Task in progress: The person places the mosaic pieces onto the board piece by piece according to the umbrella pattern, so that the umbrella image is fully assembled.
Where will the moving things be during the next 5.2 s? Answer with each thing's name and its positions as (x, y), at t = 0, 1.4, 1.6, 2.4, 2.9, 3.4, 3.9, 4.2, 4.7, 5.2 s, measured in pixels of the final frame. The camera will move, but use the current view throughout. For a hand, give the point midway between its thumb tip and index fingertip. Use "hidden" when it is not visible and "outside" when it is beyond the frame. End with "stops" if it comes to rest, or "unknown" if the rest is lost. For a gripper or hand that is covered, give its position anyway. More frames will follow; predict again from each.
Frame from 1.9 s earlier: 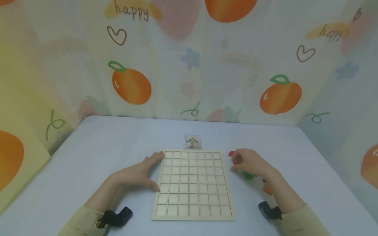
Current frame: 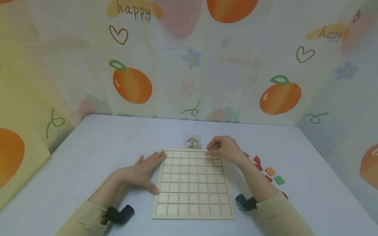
red triangle tile: (207, 153) (193, 161) stops
right hand: (203, 151) (188, 159) (188, 158) (188, 160) (190, 156) (207, 146) (221, 149) (225, 152) stops

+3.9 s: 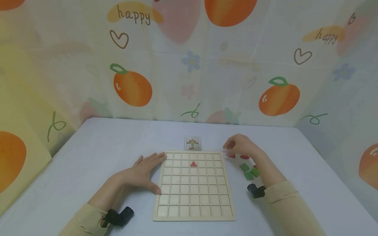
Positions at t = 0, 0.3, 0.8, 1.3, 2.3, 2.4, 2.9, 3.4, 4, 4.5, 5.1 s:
red quarter-circle tile: (232, 156) (231, 156) (231, 155) (232, 154) (229, 152) (228, 152) (223, 152) (213, 154) (203, 163) (203, 170) (203, 171)
right hand: (221, 151) (225, 153) (227, 156) (227, 155) (225, 152) (225, 150) (218, 151) (207, 151) (197, 160) (197, 167) (197, 168)

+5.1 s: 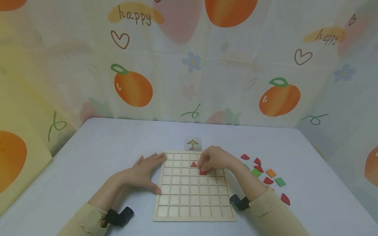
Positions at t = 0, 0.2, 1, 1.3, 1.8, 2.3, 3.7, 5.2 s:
red quarter-circle tile: (245, 157) (245, 157) (245, 157) (245, 157) (245, 157) (244, 157) (238, 156) (213, 179)
right hand: (198, 169) (198, 168) (202, 160) (212, 153) (231, 150) (240, 155) (232, 154) (206, 175)

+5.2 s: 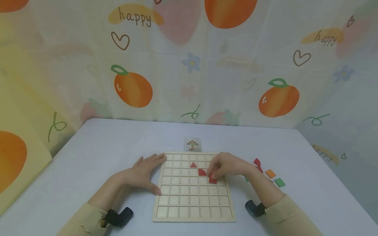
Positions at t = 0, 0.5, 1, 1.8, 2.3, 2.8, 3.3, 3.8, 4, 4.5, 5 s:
green square tile: (245, 169) (245, 169) (245, 169) (245, 169) (245, 169) (245, 169) (245, 169) (244, 168) (244, 168) (240, 166) (231, 163)
right hand: (206, 176) (206, 177) (206, 178) (223, 155) (241, 153) (250, 156) (247, 161) (241, 167) (241, 169) (236, 166) (228, 160)

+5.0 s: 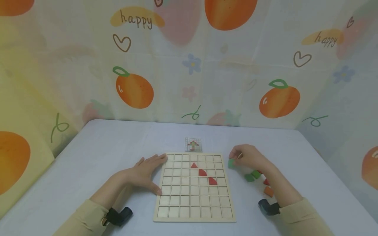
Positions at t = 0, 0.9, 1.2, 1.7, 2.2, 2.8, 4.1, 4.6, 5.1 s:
green square tile: (232, 163) (203, 165) (196, 167) (195, 170) stops
right hand: (228, 161) (201, 161) (193, 165) (191, 167) (191, 169) (191, 170) (225, 156) (238, 170) (245, 177)

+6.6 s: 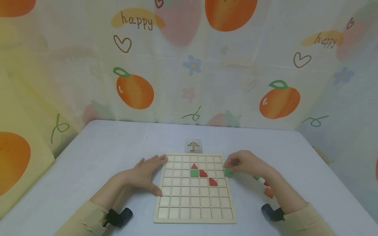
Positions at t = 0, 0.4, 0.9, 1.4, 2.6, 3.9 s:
green square tile: (228, 172) (215, 174) (204, 180) stops
right hand: (223, 169) (210, 171) (199, 176) (198, 178) (203, 170) (261, 167)

